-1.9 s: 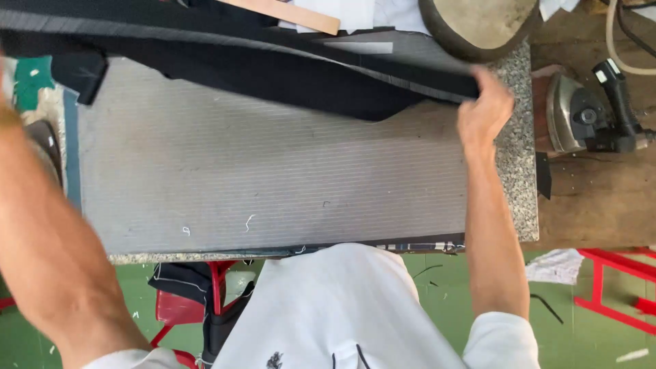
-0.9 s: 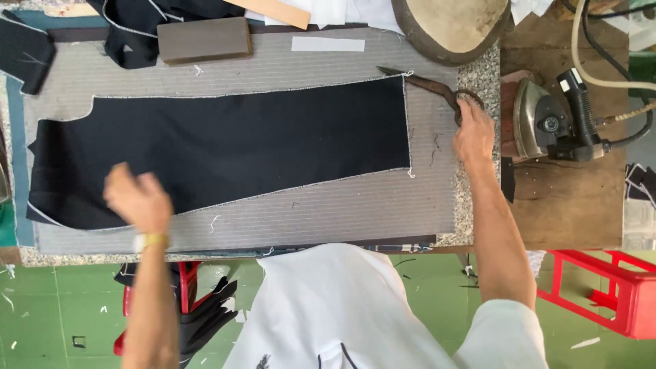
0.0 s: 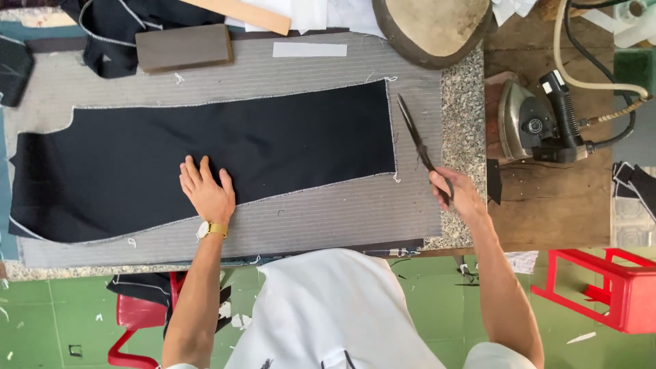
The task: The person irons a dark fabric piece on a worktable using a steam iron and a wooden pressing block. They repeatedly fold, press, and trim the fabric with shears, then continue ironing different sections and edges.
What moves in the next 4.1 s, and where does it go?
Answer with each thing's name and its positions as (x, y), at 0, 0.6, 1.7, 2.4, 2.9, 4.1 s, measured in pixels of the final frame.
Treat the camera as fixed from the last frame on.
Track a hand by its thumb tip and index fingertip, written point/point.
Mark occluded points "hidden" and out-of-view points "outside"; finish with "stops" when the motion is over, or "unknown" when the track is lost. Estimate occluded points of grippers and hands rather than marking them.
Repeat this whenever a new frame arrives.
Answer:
dark trouser fabric panel: (205, 152) (205, 152) (205, 152) (205, 152) (205, 152) (206, 136)
large metal shears: (422, 152) (405, 132) (369, 219) (368, 214) (419, 133) (431, 97)
left hand: (223, 170)/(205, 157) (222, 171)/(204, 159) (247, 168)/(235, 151) (247, 168)/(234, 152) (246, 169)/(234, 154) outside
right hand: (429, 171)/(428, 178) (403, 159)/(412, 152) (360, 248)/(352, 249) (352, 236)/(348, 240) (417, 168)/(429, 152) (420, 109)/(416, 115)

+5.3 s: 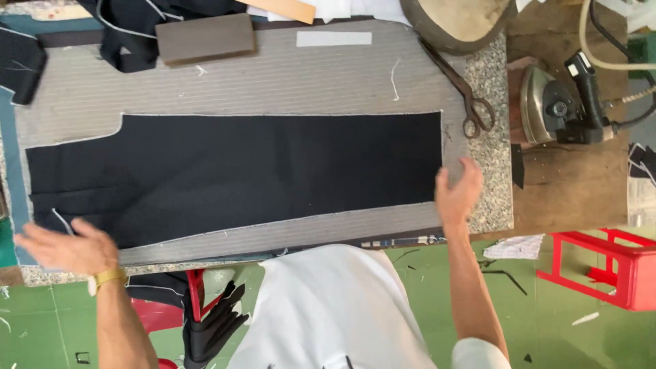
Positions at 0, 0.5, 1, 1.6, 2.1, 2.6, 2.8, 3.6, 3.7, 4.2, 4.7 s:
steam iron with black handle: (559, 108) (559, 108) (558, 111) (510, 180) (252, 184) (133, 141) (170, 148) (434, 156) (411, 162) (213, 206) (207, 225)
left hand: (77, 222)/(31, 225) (210, 194)/(180, 181) (205, 198)/(171, 199) (145, 216)/(113, 210) (139, 202)/(111, 183) (133, 202)/(104, 184) (134, 202)/(107, 183) (133, 201)/(105, 184) (132, 202)/(105, 184) (75, 213)/(66, 195) (129, 195)/(127, 184)
right hand: (442, 170)/(456, 159) (517, 114)/(547, 95) (558, 80)/(573, 78) (487, 158)/(510, 163) (196, 187)/(222, 165) (61, 140)/(97, 128) (108, 138)/(138, 132) (426, 117)/(438, 136) (397, 127)/(413, 142) (158, 243)/(179, 220) (159, 244)/(176, 230)

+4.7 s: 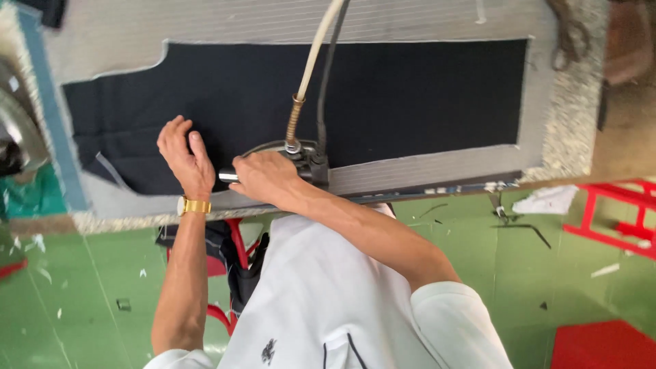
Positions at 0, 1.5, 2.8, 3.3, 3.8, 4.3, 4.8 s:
dark trouser fabric panel: (282, 103) (282, 103) (296, 117) (286, 103) (297, 84) (283, 84) (283, 84)
steam iron with black handle: (279, 167) (636, 59) hidden (631, 53) stops
left hand: (195, 133)/(191, 121) (306, 180)/(297, 176) (173, 198)/(170, 193) (141, 152)/(139, 142) (111, 74)/(114, 72) (181, 56)/(158, 33) (249, 93)/(231, 71)
right hand: (233, 185)/(247, 172) outside (449, 149)/(448, 142) (490, 131)/(491, 125) (521, 52)/(523, 52) (521, 61)/(541, 61) (560, 82)/(578, 68)

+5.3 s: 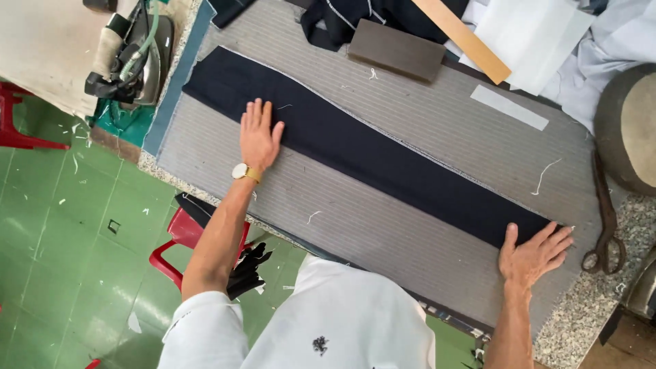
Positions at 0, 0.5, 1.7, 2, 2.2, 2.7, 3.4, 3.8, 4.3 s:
dark trouser fabric panel: (354, 152) (353, 151) (349, 138) stops
left hand: (283, 124)/(270, 103) (279, 131)/(267, 110) (345, 139)/(342, 112) (400, 190)/(409, 162) (406, 189)/(414, 161) (405, 195)/(414, 167) (407, 198)/(415, 170) (431, 253)/(442, 224) (399, 255)/(396, 230)
right hand: (514, 226)/(558, 224) (513, 225)/(558, 224) (490, 221)/(536, 213) (463, 213)/(497, 197) (463, 210)/(498, 195) (504, 231)/(546, 225) (519, 243)/(560, 238) (569, 251)/(606, 245) outside

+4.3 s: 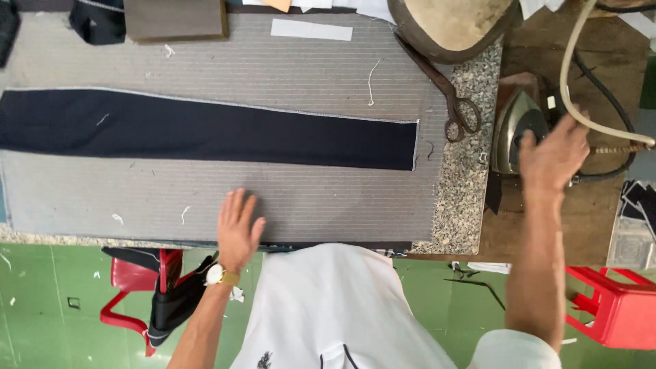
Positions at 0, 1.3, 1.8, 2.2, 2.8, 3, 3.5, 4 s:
steam iron with black handle: (526, 136) (324, 162) (407, 178) (320, 172) (191, 160) (172, 155) (145, 148) (139, 147)
left hand: (264, 220)/(255, 197) (230, 175)/(209, 151) (223, 179)/(205, 151) (134, 183)/(108, 160) (93, 178)/(72, 151) (90, 176)/(70, 151) (80, 176)/(69, 153) (59, 133)/(50, 117)
right hand: (523, 130)/(573, 107) (269, 168)/(297, 159) (368, 165)/(395, 178) (263, 178)/(295, 180) (111, 183)/(138, 167) (89, 181)/(120, 163) (61, 176)/(86, 157) (49, 170)/(78, 155)

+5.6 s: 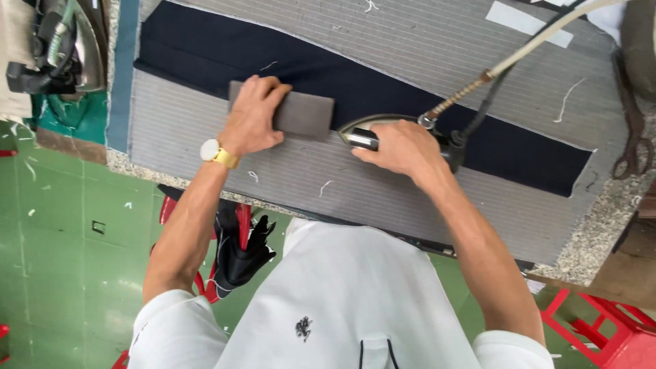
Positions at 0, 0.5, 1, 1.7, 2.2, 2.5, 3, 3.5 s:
steam iron with black handle: (400, 141) (429, 150) (455, 158) (505, 169) (506, 170) (509, 172) (590, 196) (592, 193)
wooden pressing block: (282, 111) (303, 112) (303, 113) (360, 130) stops
left hand: (279, 135)/(289, 87) (300, 129)/(312, 90) (302, 136)/(313, 92) (354, 154)/(375, 110) (364, 156)/(382, 113) stops
right hand: (359, 151)/(379, 149) (380, 160)/(398, 152) (407, 168)/(421, 166) (460, 182)/(475, 177) (456, 178)/(471, 172) (469, 180)/(479, 176) (538, 210)/(548, 200) (540, 210)/(552, 198)

